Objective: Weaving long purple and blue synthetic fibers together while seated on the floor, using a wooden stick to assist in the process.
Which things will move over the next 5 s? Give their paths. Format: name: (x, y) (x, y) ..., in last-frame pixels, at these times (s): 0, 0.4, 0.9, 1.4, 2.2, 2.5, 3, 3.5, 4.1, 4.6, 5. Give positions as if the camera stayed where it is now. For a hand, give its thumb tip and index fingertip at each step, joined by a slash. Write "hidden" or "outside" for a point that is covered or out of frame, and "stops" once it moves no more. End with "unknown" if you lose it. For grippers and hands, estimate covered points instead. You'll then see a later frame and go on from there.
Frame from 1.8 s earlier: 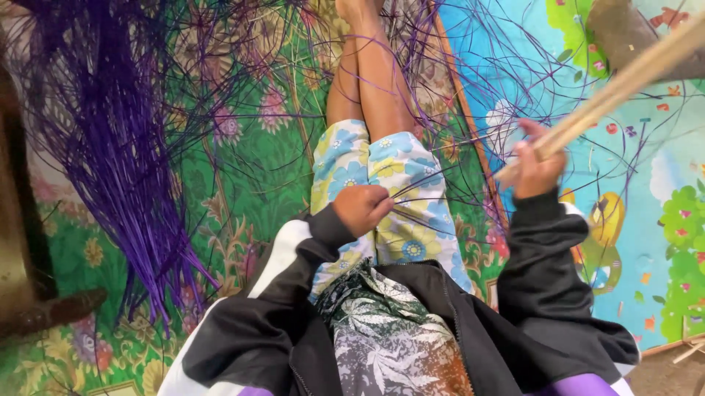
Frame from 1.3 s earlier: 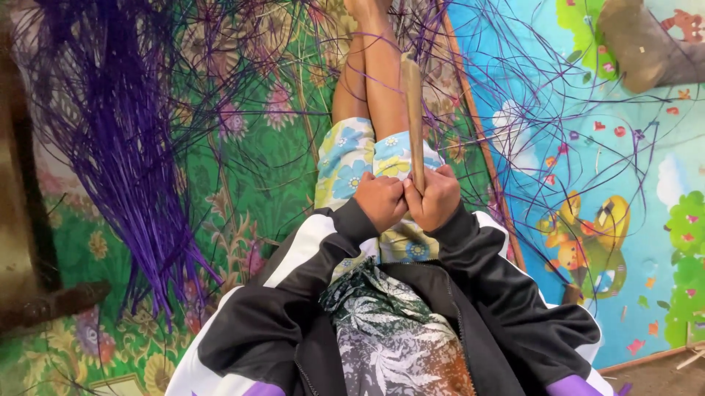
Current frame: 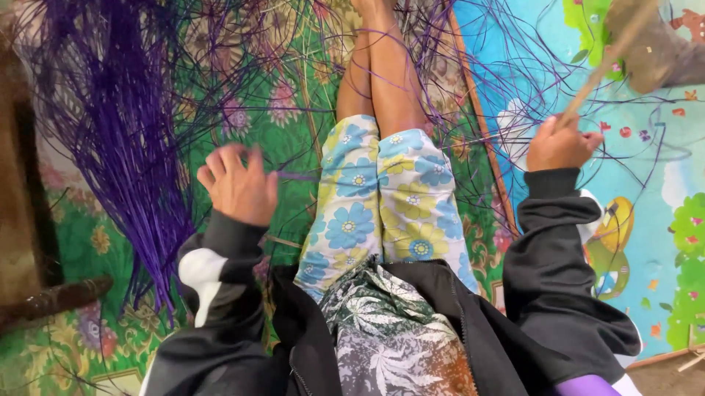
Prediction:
wooden stick: (606, 64) (412, 71) (399, 78) (466, 72) (628, 91) (444, 86) (504, 73) (610, 77) (445, 76) (430, 77) (502, 65)
purple fiber strand: (303, 176) (409, 136) (396, 165) (414, 177) (411, 186) (406, 167) (421, 189) (391, 163) (417, 146) (411, 158) (433, 168)
left hand: (280, 174)/(263, 153) (403, 162)/(406, 141) (392, 172)/(391, 182) (403, 189)/(398, 193) (355, 182)/(352, 180) (408, 175)/(402, 177) (405, 209)/(395, 214) (250, 161)/(250, 163) (414, 156)/(416, 148) (409, 161)/(407, 167) (424, 177)/(423, 185)
right hand: (551, 119)/(553, 120) (405, 137)/(419, 140) (396, 145)/(408, 152) (441, 118)/(452, 126) (569, 123)/(568, 125) (410, 159)/(408, 162) (461, 119)/(474, 122) (548, 124)/(550, 127) (418, 131)/(432, 140) (413, 138)/(426, 141) (462, 114)/(465, 127)

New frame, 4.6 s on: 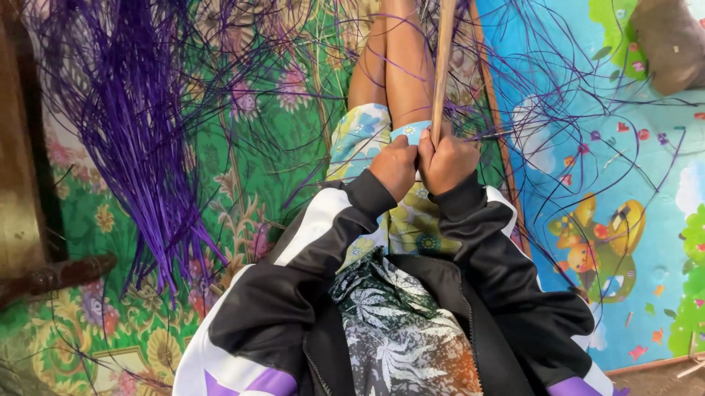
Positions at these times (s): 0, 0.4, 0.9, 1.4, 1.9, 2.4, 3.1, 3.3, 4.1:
wooden stick: (442, 68) (517, 58) (605, 66) (666, 172) (501, 81) (523, 71) (658, 153) (667, 188) (472, 81)
purple fiber strand: (418, 152) (441, 162) (426, 143) (388, 174) (434, 165) (446, 171) (367, 172) (378, 171) (419, 141)
left hand: (415, 154)/(413, 161) (432, 172)/(430, 180) (341, 148)/(344, 152) outside (433, 175)/(422, 179) (449, 192)/(440, 197) unknown
right hand: (421, 131)/(434, 135) (473, 108)/(475, 122) (538, 124)/(538, 134) (627, 178)/(620, 181) (441, 161)/(429, 165) (475, 122)/(462, 140) (619, 166)/(610, 177) (653, 179)/(633, 184) (428, 135)/(430, 137)

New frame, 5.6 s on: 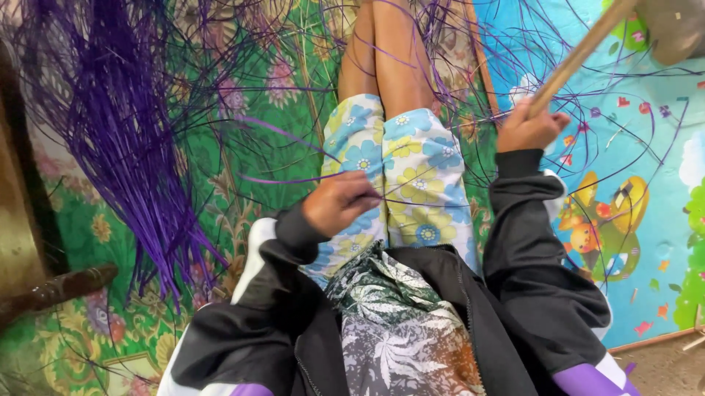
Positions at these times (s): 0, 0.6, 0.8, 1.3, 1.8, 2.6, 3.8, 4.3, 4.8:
wooden stick: (578, 55) (454, 63) (472, 52) (432, 60) (409, 68) (663, 106) (605, 63) (443, 69) (519, 59)
purple fiber strand: (410, 183) (418, 148) (407, 172) (406, 149) (396, 147) (322, 136) (343, 131) (405, 139) (428, 171)
left hand: (378, 201)/(376, 201) (402, 177)/(403, 124) (389, 195)/(365, 117) (406, 153)/(407, 148) (398, 156)/(399, 164) (269, 153)/(268, 153) (231, 139)/(239, 144) (407, 150)/(409, 139) (411, 198)/(402, 209)
right hand: (526, 98)/(527, 105) (427, 116)/(437, 125) (442, 94)/(451, 106) (409, 115)/(417, 131) (400, 127)/(409, 136) (627, 109)/(612, 111) (538, 107)/(535, 118) (409, 121)/(417, 128) (478, 94)/(473, 112)

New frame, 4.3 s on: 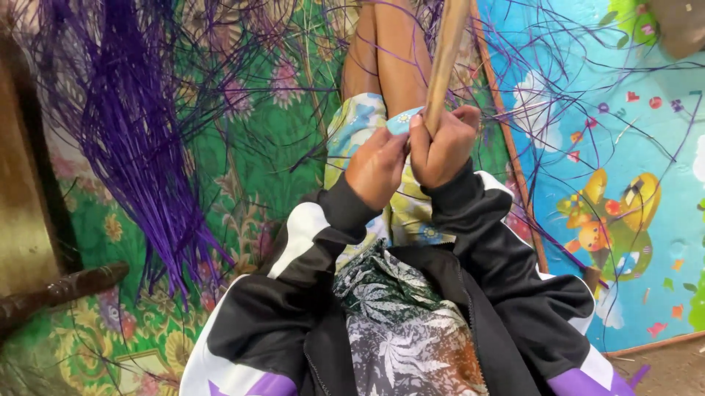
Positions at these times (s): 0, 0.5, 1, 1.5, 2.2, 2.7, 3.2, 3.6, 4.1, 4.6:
wooden stick: (444, 64) (523, 51) (646, 76) (659, 144) (579, 77) (505, 73) (648, 74) (688, 98) (510, 67) (636, 59)
purple fiber strand: (407, 135) (430, 168) (354, 155) (372, 156) (408, 151) (429, 171) (403, 173) (319, 179) (435, 164) (389, 171)
left hand: (409, 147)/(410, 136) (411, 195)/(402, 206) (137, 187)/(148, 183) outside (381, 156)/(379, 154) (425, 178)/(424, 180) (329, 195)/(333, 191) (301, 169)/(302, 164) (433, 181)/(427, 181) (312, 186)/(311, 189)
right hand: (411, 117)/(418, 124) (482, 88)/(477, 107) (586, 109)/(576, 120) (625, 145)/(613, 148) (484, 132)/(469, 131) (443, 128)/(443, 134) (584, 108)/(577, 105) (640, 107)/(637, 101) (452, 123)/(441, 142) (570, 110)/(570, 124)

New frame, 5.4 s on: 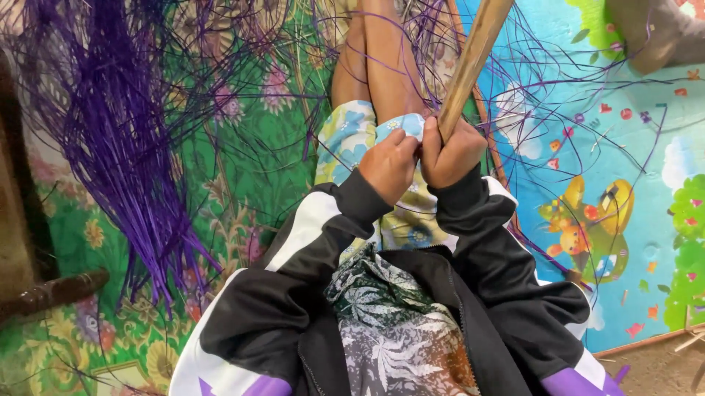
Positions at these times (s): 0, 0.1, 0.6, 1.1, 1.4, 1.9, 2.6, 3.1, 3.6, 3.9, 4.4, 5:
wooden stick: (471, 64) (478, 61) (559, 55) (678, 113) (690, 125) (498, 75) (562, 68) (529, 62) (479, 65) (547, 63) (624, 110) (436, 74)
purple fiber strand: (420, 146) (424, 152) (442, 189) (381, 141) (380, 157) (431, 156) (355, 186) (388, 156) (425, 167) (435, 192) (374, 144) (402, 157)
left hand: (416, 150)/(416, 148) (422, 157)/(419, 159) (420, 215)/(420, 223) (133, 153)/(143, 153) (277, 115)/(280, 108) (434, 175)/(431, 176) (227, 248)/(246, 246) (313, 108)/(289, 79) (421, 177)/(419, 178) (408, 222)/(397, 229) (88, 131)/outside (404, 166)/(400, 171)
right hand: (427, 115)/(432, 133) (438, 109)/(435, 135) (512, 93)/(502, 110) (645, 116)/(638, 130) (657, 113)/(646, 121) (441, 131)/(435, 153) (507, 111)/(499, 123) (486, 106)/(481, 116) (436, 116)/(437, 137) (495, 102)/(485, 122) (564, 134)/(546, 142) (407, 140)/(408, 147)

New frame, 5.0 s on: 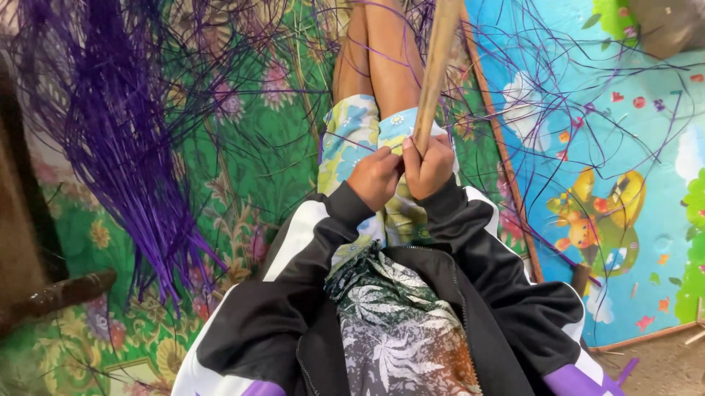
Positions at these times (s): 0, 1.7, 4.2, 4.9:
wooden stick: (434, 73) (481, 72) hidden (461, 84)
purple fiber strand: (401, 157) (422, 178) (380, 113) (392, 149)
left hand: (403, 166)/(399, 171) (419, 183)/(418, 185) (347, 146)/(349, 141) (384, 157)/(376, 159)
right hand: (405, 140)/(406, 147) (435, 125)/(435, 141) (678, 179)/(668, 187) (431, 131)/(410, 143)

